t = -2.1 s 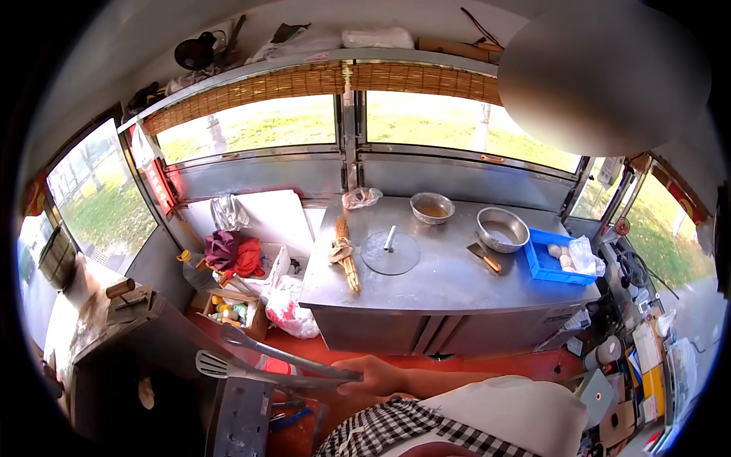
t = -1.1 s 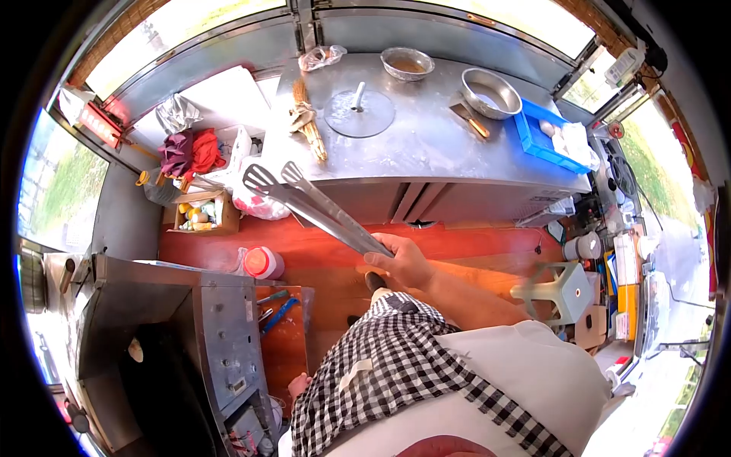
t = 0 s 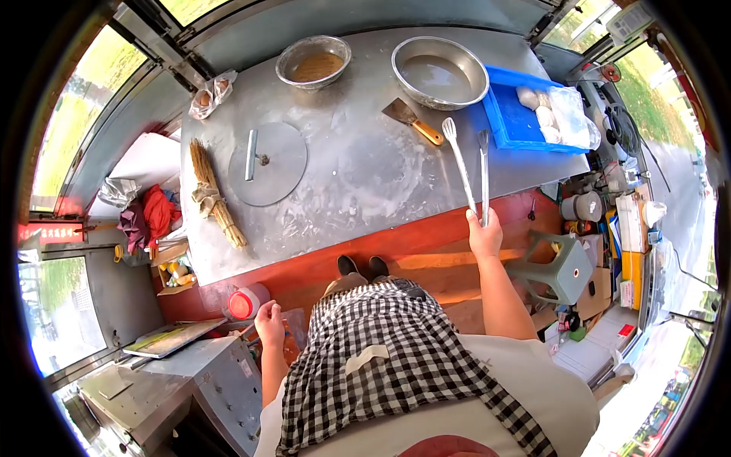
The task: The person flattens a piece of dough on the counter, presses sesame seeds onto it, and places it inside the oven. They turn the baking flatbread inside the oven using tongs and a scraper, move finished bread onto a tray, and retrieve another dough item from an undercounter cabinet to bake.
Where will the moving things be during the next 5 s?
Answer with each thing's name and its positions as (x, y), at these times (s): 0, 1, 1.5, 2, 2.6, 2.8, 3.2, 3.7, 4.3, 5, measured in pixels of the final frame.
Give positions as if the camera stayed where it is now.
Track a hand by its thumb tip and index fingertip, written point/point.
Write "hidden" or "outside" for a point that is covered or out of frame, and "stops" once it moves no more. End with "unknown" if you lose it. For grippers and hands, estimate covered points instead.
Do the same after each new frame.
metal tongs: (473, 174) (478, 154) stops
scraper with wooden handle: (413, 122) (413, 122) (406, 120) (413, 145) (505, 117) (485, 98) (453, 91) (535, 109) (557, 110) (551, 107)
left hand: (276, 304)/(276, 302) (326, 191)/(325, 188) (351, 195)/(348, 190) (365, 197)/(363, 194) (456, 145)/(453, 141) (469, 132)/(465, 128) (451, 101)/(446, 98) (509, 90)/(506, 83) (523, 126)/(524, 118) (524, 124)/(524, 119)
right hand: (468, 213)/(480, 212) (484, 193)/(506, 175) (430, 138)/(429, 128) (440, 154)/(445, 147) (535, 125)/(532, 119) (513, 99)/(509, 97) (477, 83)/(475, 83) (559, 108)/(554, 104) (567, 106)/(568, 102) (557, 100)/(560, 97)

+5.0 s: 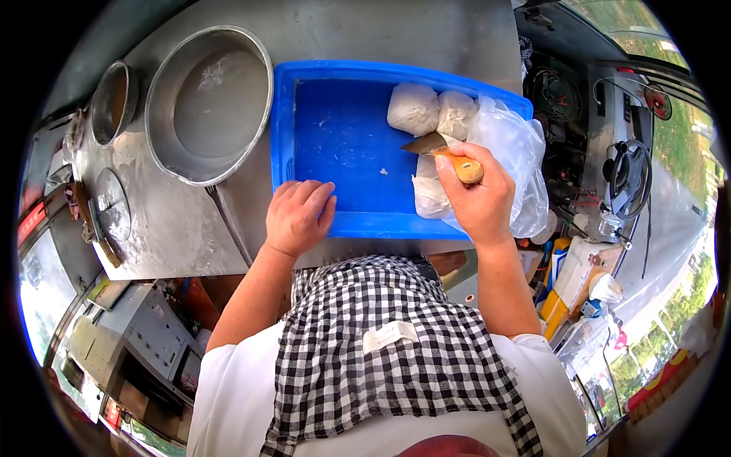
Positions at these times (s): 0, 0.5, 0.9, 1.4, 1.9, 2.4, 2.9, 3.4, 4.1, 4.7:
scraper with wooden handle: (442, 154) (440, 149) (451, 159) (501, 140) (497, 124) (494, 121) (490, 116) (491, 115) (484, 113) (460, 111)
left hand: (331, 196)/(332, 187) (333, 197)/(334, 187) (337, 193)/(339, 180) (427, 147)/(441, 124) (430, 130)/(443, 114) (425, 123)/(434, 113) (421, 123)/(432, 111) (415, 125)/(423, 97) (412, 126)/(401, 87) (419, 126)/(395, 88)
right hand: (440, 161)/(457, 153) (435, 152)/(447, 144) (454, 171)/(462, 159) (510, 155)/(518, 140) (505, 136)/(511, 121) (503, 131)/(506, 117) (499, 122)/(502, 114) (500, 120)/(501, 111) (500, 116)/(493, 108) (475, 113)/(467, 107)

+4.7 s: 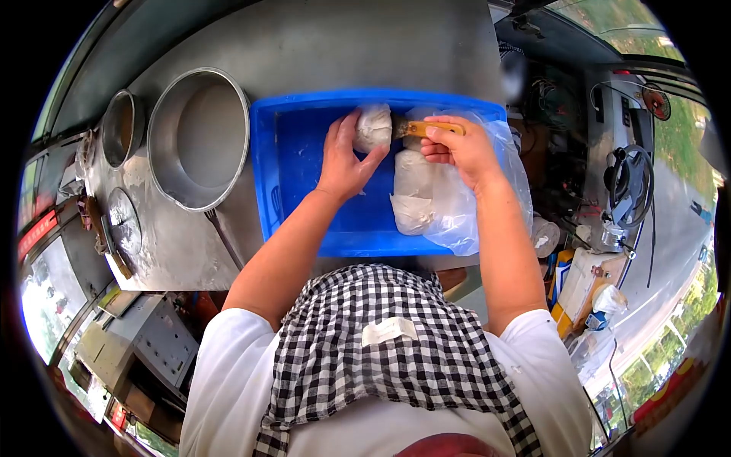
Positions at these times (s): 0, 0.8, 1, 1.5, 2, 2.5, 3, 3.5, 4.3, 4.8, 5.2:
scraper with wooden handle: (420, 129) (350, 166) (349, 170) (318, 175) (311, 165) (333, 172) (326, 201) (320, 229) (226, 260) (200, 260) (183, 264)
piece of white dough: (372, 128) (251, 174) (201, 162) (202, 138) (197, 129) (227, 142) (222, 156) (164, 215) (177, 234) stops
left hand: (383, 147)/(359, 112) (210, 160)/(245, 139) (178, 150)/(194, 135) (206, 141)/(187, 128) (206, 136)/(180, 130) (240, 142)/(219, 130) (228, 154)/(228, 138) (157, 222)/(160, 201) (169, 228)/(153, 220) (181, 238)/(163, 221) (184, 254)/(167, 231)
right hand: (434, 130)/(429, 124) (370, 197)/(368, 169) (363, 199)/(364, 172) (322, 198)/(325, 176) (309, 183)/(313, 163) (342, 197)/(348, 177) unknown

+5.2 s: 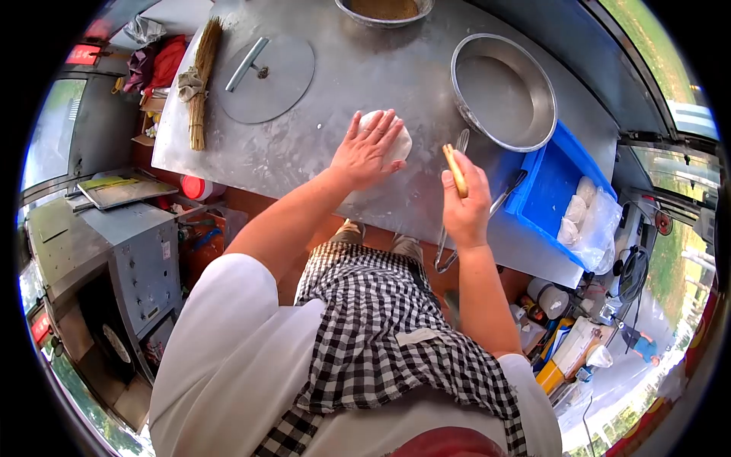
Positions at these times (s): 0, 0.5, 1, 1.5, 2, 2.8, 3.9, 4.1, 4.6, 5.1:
scraper with wooden handle: (455, 169) (428, 137) stops
left hand: (396, 162)/(397, 124) (319, 133)/(312, 106) (318, 135)/(310, 107) (320, 135)/(312, 106) (319, 134)/(312, 105) (320, 133)/(313, 106) (405, 162)/(412, 126) (404, 180)/(415, 145) (377, 160)/(379, 122) (344, 175)/(349, 148)
right hand: (448, 171)/(459, 151) (359, 147)/(378, 114) (355, 118)/(355, 112) outside outside (394, 109)/(373, 113) (472, 150)/(452, 149) (470, 149)/(451, 148) (418, 117)/(400, 120) (364, 143)/(383, 113)

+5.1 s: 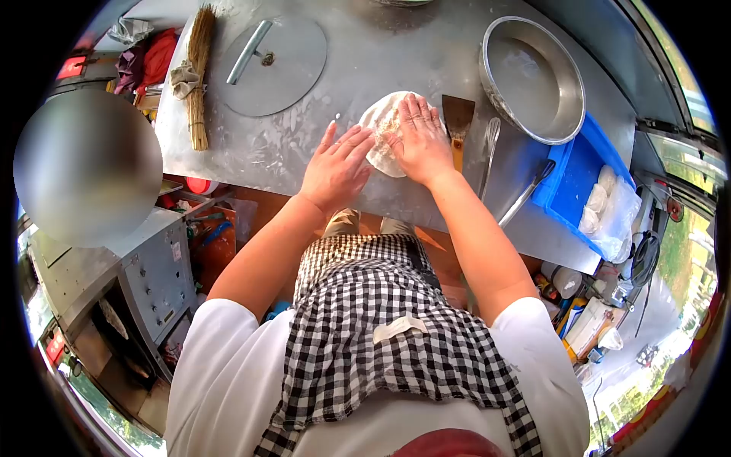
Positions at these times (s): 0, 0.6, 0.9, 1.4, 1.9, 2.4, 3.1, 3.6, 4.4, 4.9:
scraper with wooden handle: (457, 130) (457, 130) (457, 130) (487, 129) (488, 126) (476, 124) stops
left hand: (368, 171)/(373, 141) (319, 160)/(316, 132) (331, 152)/(330, 124) (414, 155)/(420, 127) (451, 165)/(454, 120) (406, 145)/(400, 102) (357, 163)/(355, 123) (332, 168)/(320, 134) (271, 198)/(248, 179) (265, 240)/(241, 228)
right hand: (387, 134)/(406, 100) (353, 130)/(380, 94) (428, 125)/(432, 120) (470, 153)/(489, 139) (476, 150)/(486, 136) (448, 119)/(434, 120) (515, 85)/(524, 79) (509, 72)/(508, 72) (391, 128)/(390, 119) (388, 134)/(385, 128)

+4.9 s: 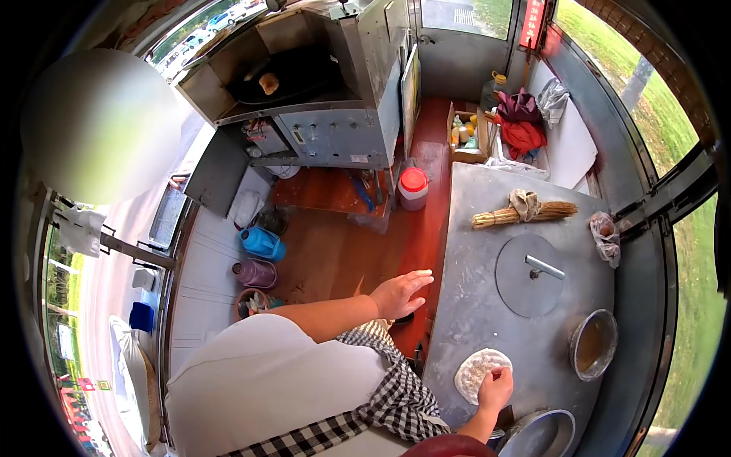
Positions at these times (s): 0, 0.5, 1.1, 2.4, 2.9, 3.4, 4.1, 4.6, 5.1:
round metal press with handle: (530, 275) (530, 275) (530, 275) (527, 313) (483, 379) (475, 375) stops
left hand: (423, 301)/(432, 280) (471, 300)/(485, 280) (514, 268)/(525, 247) (533, 317)/(534, 309) (489, 390)/(493, 384) (510, 371)/(520, 368) unknown
right hand: (490, 375)/(494, 373) (494, 378)/(499, 374) (505, 383)/(507, 379) (494, 417)/(496, 416) (493, 421)/(506, 425) (494, 392)/(512, 392) (495, 385)/(514, 388) stops

